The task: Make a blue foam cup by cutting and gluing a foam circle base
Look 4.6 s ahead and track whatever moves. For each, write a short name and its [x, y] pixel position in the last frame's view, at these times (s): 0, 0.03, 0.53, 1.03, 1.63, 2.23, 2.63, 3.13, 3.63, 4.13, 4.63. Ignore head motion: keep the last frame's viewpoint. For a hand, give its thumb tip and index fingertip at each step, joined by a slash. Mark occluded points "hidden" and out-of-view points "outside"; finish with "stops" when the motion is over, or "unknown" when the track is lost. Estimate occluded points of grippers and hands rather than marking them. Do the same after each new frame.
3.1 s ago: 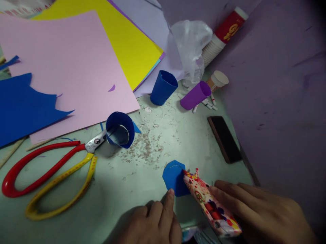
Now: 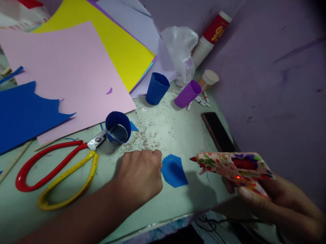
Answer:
floral hot glue gun: [234, 169] [235, 171] [218, 179] [215, 181] [214, 189] [206, 192] [208, 178] [203, 167] [192, 158] [189, 158] [189, 161]
left hand: [156, 163]/[155, 169] [156, 163]/[155, 168] [156, 164]/[155, 169] [156, 163]/[156, 168] [156, 164]/[156, 168] [156, 163]/[155, 168] [157, 162]/[155, 167] [156, 164]/[156, 167] [156, 164]/[156, 164] stops
right hand: [236, 192]/[217, 164] [235, 192]/[216, 164] [219, 192]/[208, 168] [215, 194]/[204, 172] [214, 204]/[202, 182] [206, 207]/[196, 188] [206, 193]/[198, 178] [204, 185]/[202, 181] [194, 173]/[183, 159] [192, 172]/[190, 167] [194, 177]/[193, 171]

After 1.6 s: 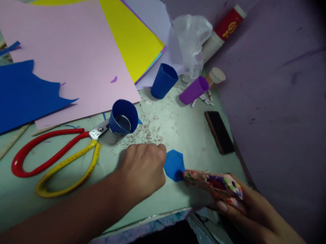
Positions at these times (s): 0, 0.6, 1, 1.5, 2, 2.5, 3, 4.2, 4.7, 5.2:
floral hot glue gun: [215, 185] [207, 187] [210, 174] [207, 163] [197, 154] [194, 153] [194, 156] [192, 172] [198, 182] [229, 194]
left hand: [159, 158]/[158, 162] [159, 156]/[157, 162] [160, 156]/[157, 161] [159, 158]/[158, 161] [158, 158]/[158, 158] [157, 160]/[160, 158] [157, 159]/[160, 156] [160, 159]/[160, 152] [158, 159]/[158, 154] [159, 156]/[155, 157]
right hand: [215, 199]/[203, 178] [207, 202]/[197, 183] [209, 188]/[200, 173] [207, 180]/[205, 176] [199, 168]/[187, 154] [196, 167]/[193, 162] [198, 172]/[196, 166] [198, 188]/[192, 181] [204, 199]/[202, 197] [231, 209]/[216, 192]

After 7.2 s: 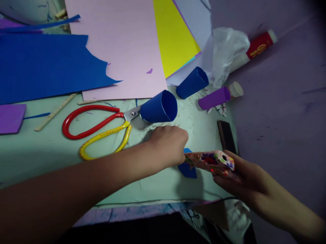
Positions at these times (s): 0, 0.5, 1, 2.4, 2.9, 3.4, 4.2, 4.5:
floral hot glue gun: [211, 163] [210, 170] [230, 176] [212, 170] [212, 164] [222, 165] [214, 157] [213, 158]
right hand: [215, 175]/[212, 170] [215, 186]/[211, 180] [233, 190]/[219, 171] [218, 186]/[207, 175] [213, 176]/[203, 168] [222, 177]/[209, 158] [217, 171]/[208, 157] [214, 170]/[206, 159]

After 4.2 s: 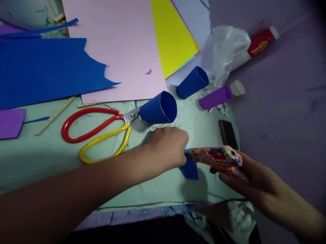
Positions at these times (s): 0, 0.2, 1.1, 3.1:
floral hot glue gun: [216, 159] [214, 159] [213, 166] [207, 113]
blue foam circle base: [190, 166] [189, 166] [189, 165] [176, 162]
left hand: [178, 154]/[179, 146] [179, 154]/[179, 146] [180, 154]/[180, 144] [169, 112]/[167, 58]
right hand: [219, 173]/[210, 158] [216, 172]/[207, 160] [214, 179]/[206, 166] [219, 122]/[218, 121]

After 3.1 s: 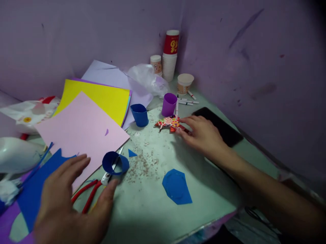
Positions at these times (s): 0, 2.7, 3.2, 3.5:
blue foam tube: [116, 164] [116, 164] [156, 193] [162, 191]
left hand: [112, 174]/[84, 153] [145, 205]/[154, 202] [156, 216]/[162, 183] [162, 210]/[164, 180]

